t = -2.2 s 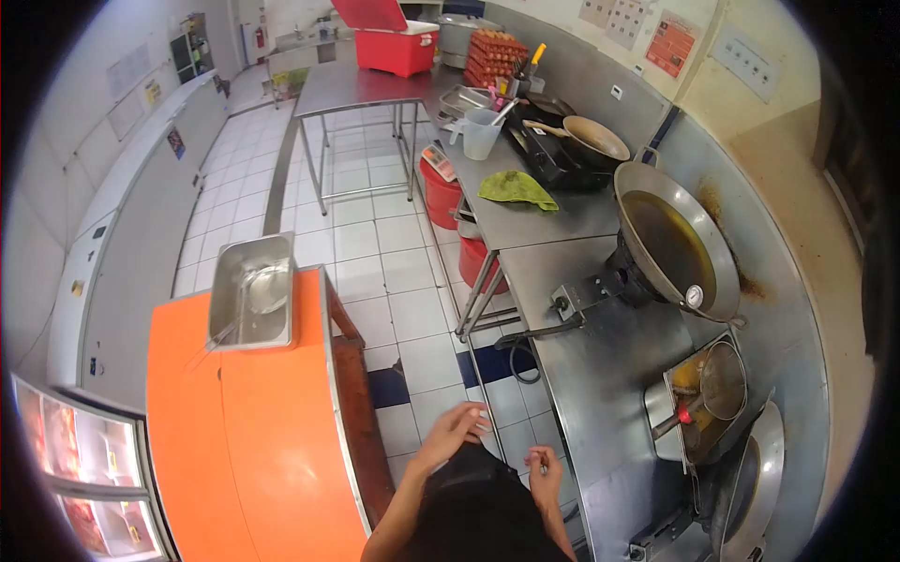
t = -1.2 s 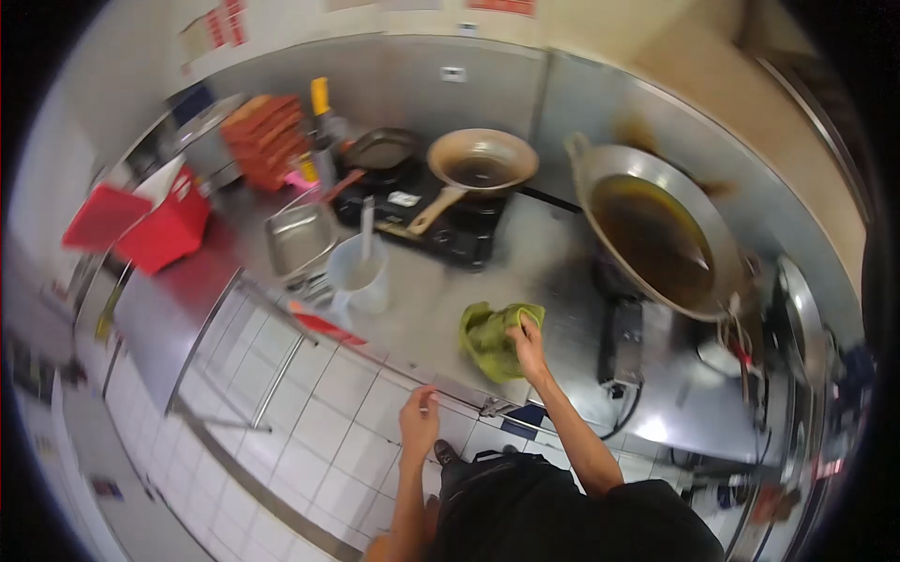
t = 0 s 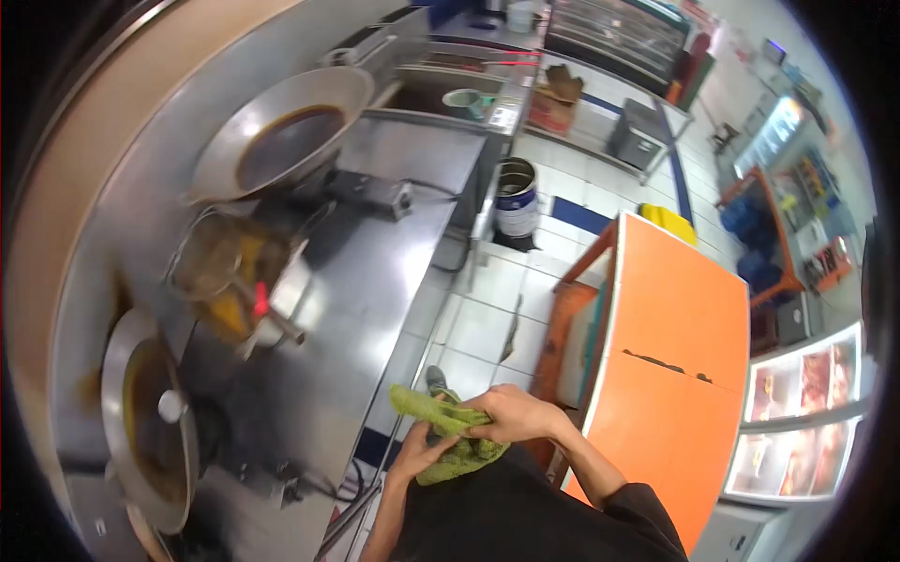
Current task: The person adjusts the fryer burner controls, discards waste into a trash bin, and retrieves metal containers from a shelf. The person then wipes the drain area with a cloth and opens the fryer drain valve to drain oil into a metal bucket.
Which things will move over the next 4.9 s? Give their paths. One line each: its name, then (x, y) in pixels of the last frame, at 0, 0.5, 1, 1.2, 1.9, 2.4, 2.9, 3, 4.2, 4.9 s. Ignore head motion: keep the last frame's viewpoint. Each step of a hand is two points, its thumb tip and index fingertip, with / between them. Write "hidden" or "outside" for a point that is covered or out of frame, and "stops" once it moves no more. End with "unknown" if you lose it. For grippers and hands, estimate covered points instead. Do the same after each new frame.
green cloth: (450, 438) (575, 252) (588, 190) (589, 180) (555, 186) (542, 196) (530, 164) (526, 163) (519, 168) (519, 173)
blue and white metal bucket: (515, 198) (515, 198) (515, 198) (515, 198) (515, 198) (515, 198) (519, 167) stops
left hand: (458, 438)/(445, 405) (558, 267)/(550, 259) (610, 205)/(603, 199) (595, 189)/(587, 186) (567, 187)/(561, 181) (563, 177)/(561, 173) (562, 166)/(560, 164) (557, 174)/(556, 172) (547, 128)/(546, 130) (460, 131)/(447, 129)
right hand: (472, 433)/(466, 416) (579, 277)/(593, 271) (611, 208)/(596, 204) (598, 192)/(589, 191) (556, 199)/(549, 202) (544, 192)/(544, 196) (531, 155)/(528, 166) (527, 154)/(525, 166) (520, 153)/(518, 169) (521, 161)/(521, 167)

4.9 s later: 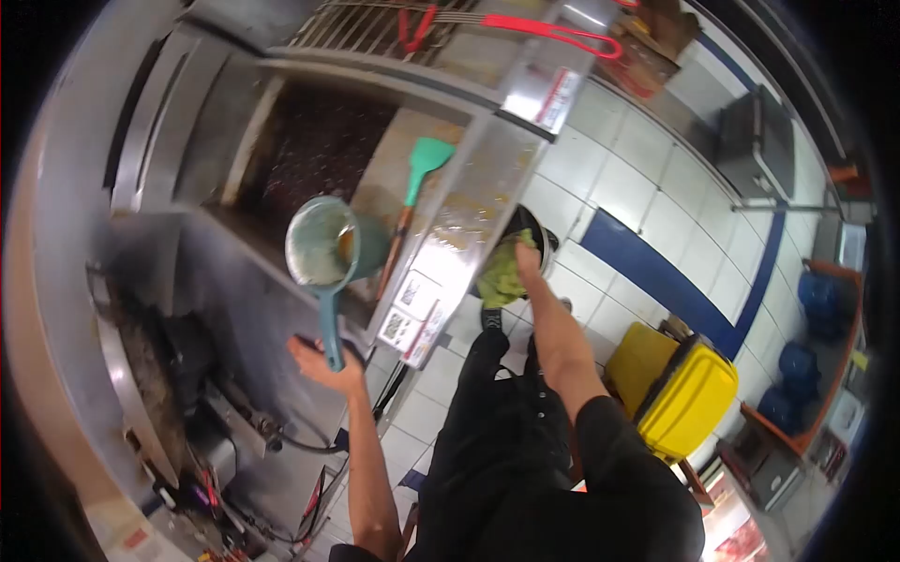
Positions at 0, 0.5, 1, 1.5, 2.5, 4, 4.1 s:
green cloth: (502, 274) (495, 271) (491, 285) (485, 286) (489, 277) (486, 292) (487, 294)
blue and white metal bucket: (526, 239) (530, 248) (532, 247) (536, 258) (530, 251) (530, 265) (529, 266)
right hand: (516, 240)/(518, 241) (509, 233)/(511, 242) (506, 237)/(510, 246) (504, 239)/(506, 248) (515, 240)/(516, 253) (516, 257)/(516, 269) (518, 259)/(516, 269)

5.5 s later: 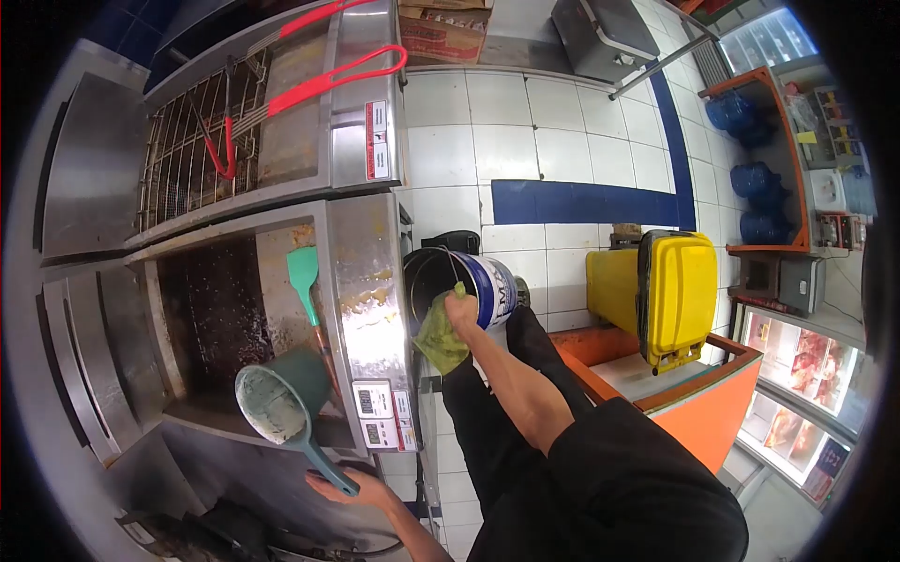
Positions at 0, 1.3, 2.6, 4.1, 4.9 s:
green cloth: (440, 337) (508, 315) (590, 268) stops
blue and white metal bucket: (461, 287) (521, 281) (586, 242) (570, 237) (565, 238)
left hand: (330, 473)/(309, 481) (506, 466)/(502, 457) (534, 408)/(530, 405) (469, 293)/(450, 286) (448, 282)/(429, 274)
right hand: (448, 291)/(454, 302) (527, 277)/(522, 286) (605, 241)/(599, 248) stops

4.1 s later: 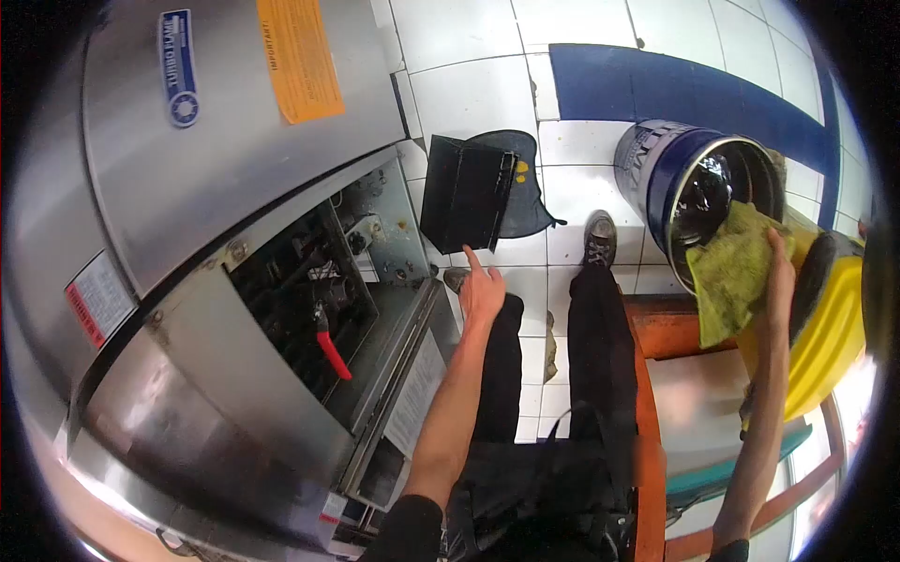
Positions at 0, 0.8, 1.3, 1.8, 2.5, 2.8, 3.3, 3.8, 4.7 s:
left hand: (493, 270)/(465, 252) (475, 228)/(445, 213) (474, 239)/(445, 223) (475, 237)/(444, 220) (463, 236)/(439, 226) (381, 244)/(388, 240) (351, 248)/(370, 234) (355, 247)/(368, 231) (409, 235)/(421, 229)

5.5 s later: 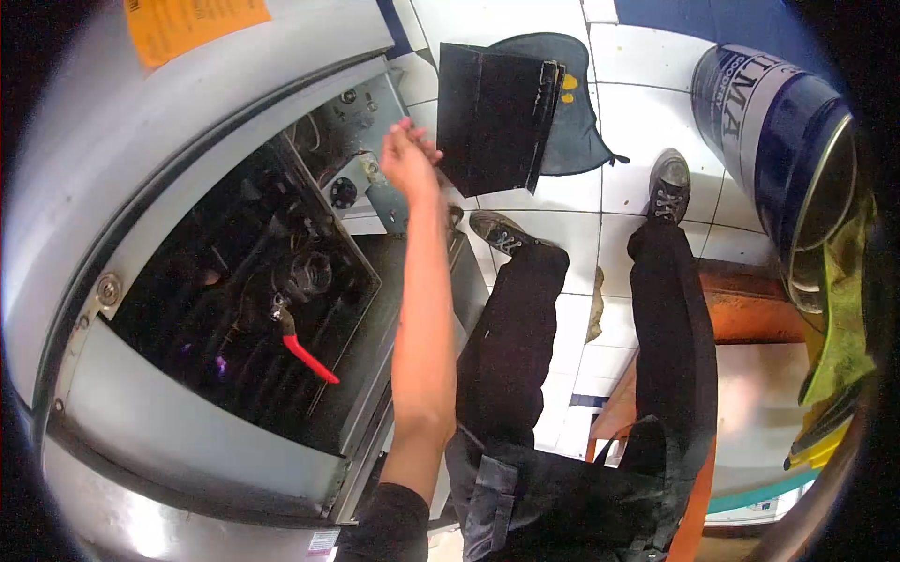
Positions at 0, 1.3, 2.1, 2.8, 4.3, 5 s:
green cloth: (841, 316) hidden (557, 430) (509, 318) (531, 302) (513, 289)
blue and white metal bucket: (785, 157) (685, 145) stops

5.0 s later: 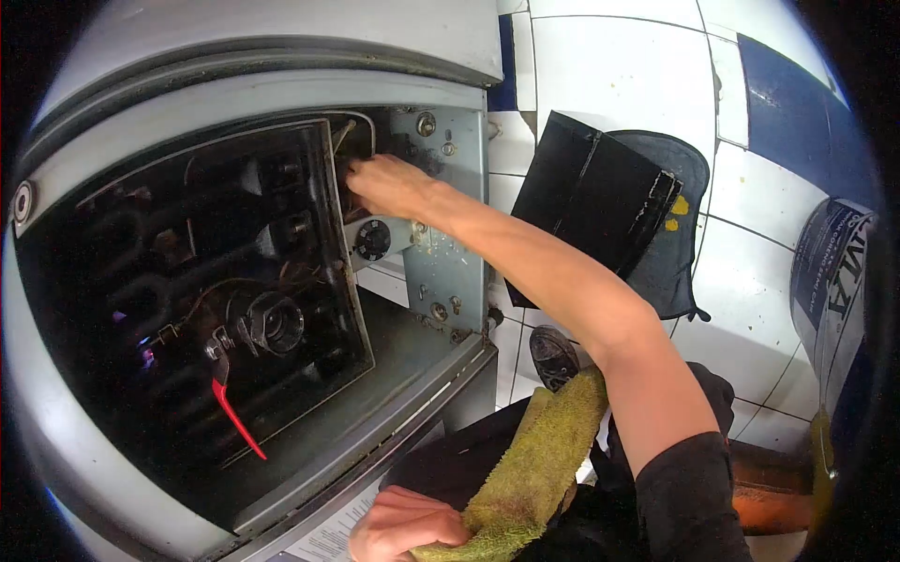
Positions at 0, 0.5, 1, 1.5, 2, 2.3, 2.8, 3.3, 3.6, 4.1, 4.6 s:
green cloth: (534, 471) (493, 493) (488, 528) (492, 526) (490, 509) (481, 509) (488, 512) (498, 500) (486, 490) (517, 462) (494, 505)
left hand: outside/(459, 533) outside/(451, 555) outside outside outside/(454, 554) outside/(447, 558) outside/(455, 560) outside/(466, 532) outside/(452, 545) outside/(453, 536) outside/(465, 559)
right hand: (368, 194)/(366, 191) (363, 196)/(367, 187) (349, 168)/(348, 183) (369, 186)/(371, 182) (363, 188)/(373, 187) (347, 183)/(357, 191) (371, 191)/(378, 184) (359, 182)/(349, 182) (352, 179)/(344, 179) (352, 166)/(346, 170) (346, 176)/(340, 183)

